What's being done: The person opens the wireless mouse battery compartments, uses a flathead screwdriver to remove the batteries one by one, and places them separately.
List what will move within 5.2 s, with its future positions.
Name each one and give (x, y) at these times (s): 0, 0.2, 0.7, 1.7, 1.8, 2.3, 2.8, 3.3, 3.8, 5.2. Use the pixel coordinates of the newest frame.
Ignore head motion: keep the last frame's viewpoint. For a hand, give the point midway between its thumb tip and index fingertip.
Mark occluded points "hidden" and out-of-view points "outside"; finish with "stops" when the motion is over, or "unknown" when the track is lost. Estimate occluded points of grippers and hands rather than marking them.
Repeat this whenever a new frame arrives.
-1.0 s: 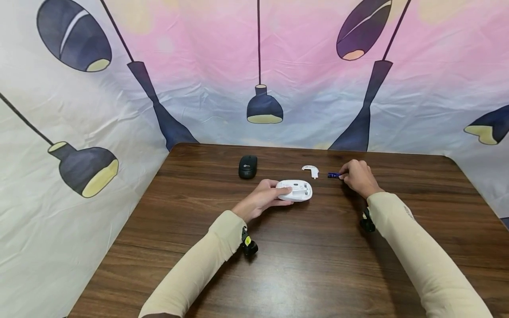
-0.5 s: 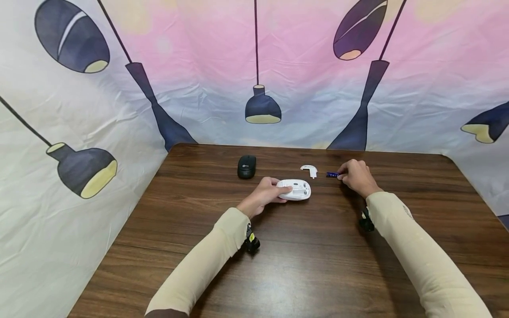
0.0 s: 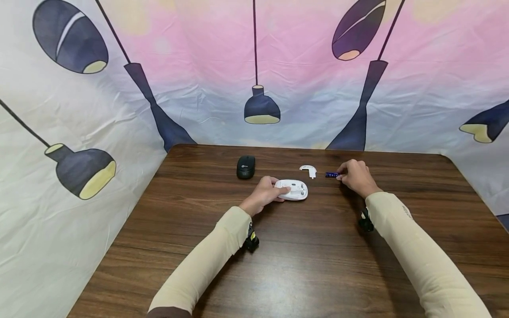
black wireless mouse: (246, 167) (246, 167) (246, 167) (246, 166) (246, 167) (247, 166) (247, 172) (248, 185) (252, 200) (279, 219)
left hand: (282, 188) (280, 187) (276, 185) (243, 171) (239, 167) (241, 164) (241, 172) (243, 187) (247, 202) (273, 222)
right hand: (332, 175) (332, 175) (334, 174) (308, 169) (304, 171) (305, 175) (308, 180) (311, 182) (309, 190) (294, 217)

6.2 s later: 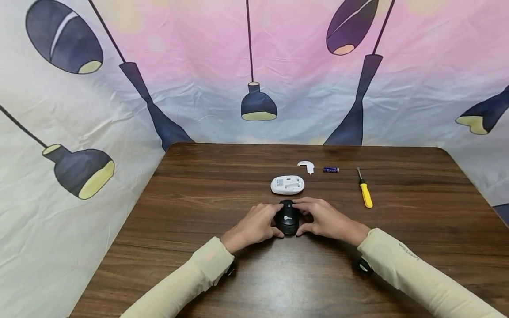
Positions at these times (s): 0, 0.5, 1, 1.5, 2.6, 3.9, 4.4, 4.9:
left hand: (278, 220) (279, 221) (280, 219) (280, 212) (283, 201) (280, 203) stops
right hand: (287, 219) (288, 218) (288, 216) (291, 212) (291, 200) (288, 200) (288, 200) (290, 194)

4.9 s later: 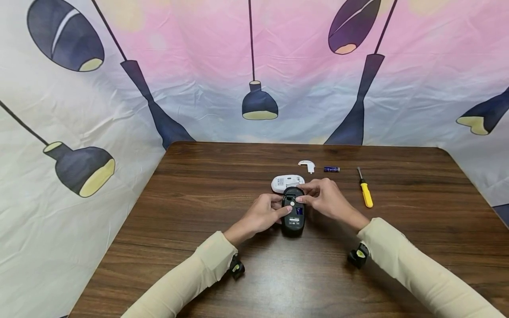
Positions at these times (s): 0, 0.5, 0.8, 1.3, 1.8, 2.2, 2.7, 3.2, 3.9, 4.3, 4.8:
black battery cover: (296, 192) (297, 189) (300, 186) (314, 183) (318, 191) stops
right hand: (291, 194) (293, 191) (295, 186) (310, 184) (315, 191) (313, 189) (311, 188) (316, 181) (339, 176) (352, 183) (357, 195)

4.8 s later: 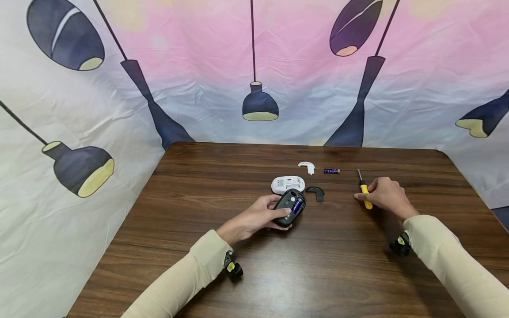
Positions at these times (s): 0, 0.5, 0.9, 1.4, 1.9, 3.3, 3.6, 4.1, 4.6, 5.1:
black wireless mouse: (289, 208) (288, 205) (287, 203) (286, 199) stops
yellow-handled screwdriver: (364, 189) (365, 189) (366, 185) (359, 175) (345, 173) (322, 184) (320, 186) (323, 189) (326, 194) (327, 197)
left hand: (283, 208) (281, 208) (281, 204) (278, 200) (277, 198) stops
right hand: (357, 196) (359, 203) (366, 199) (366, 182) (352, 175) (324, 176) (321, 181) (328, 185) (334, 191) (333, 196)

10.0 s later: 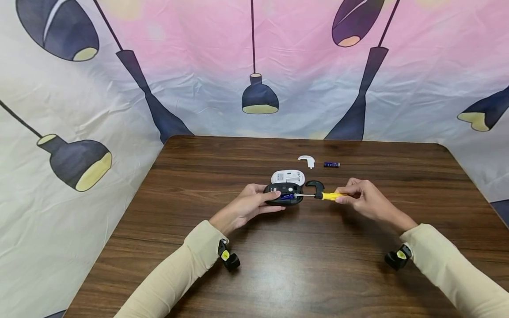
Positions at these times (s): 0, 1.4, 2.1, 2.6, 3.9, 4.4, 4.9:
yellow-handled screwdriver: (325, 196) (329, 190) (357, 166) (360, 178) (358, 186) stops
right hand: (329, 198) (333, 193) (360, 180) (358, 192) (355, 199) (351, 191) (318, 189)

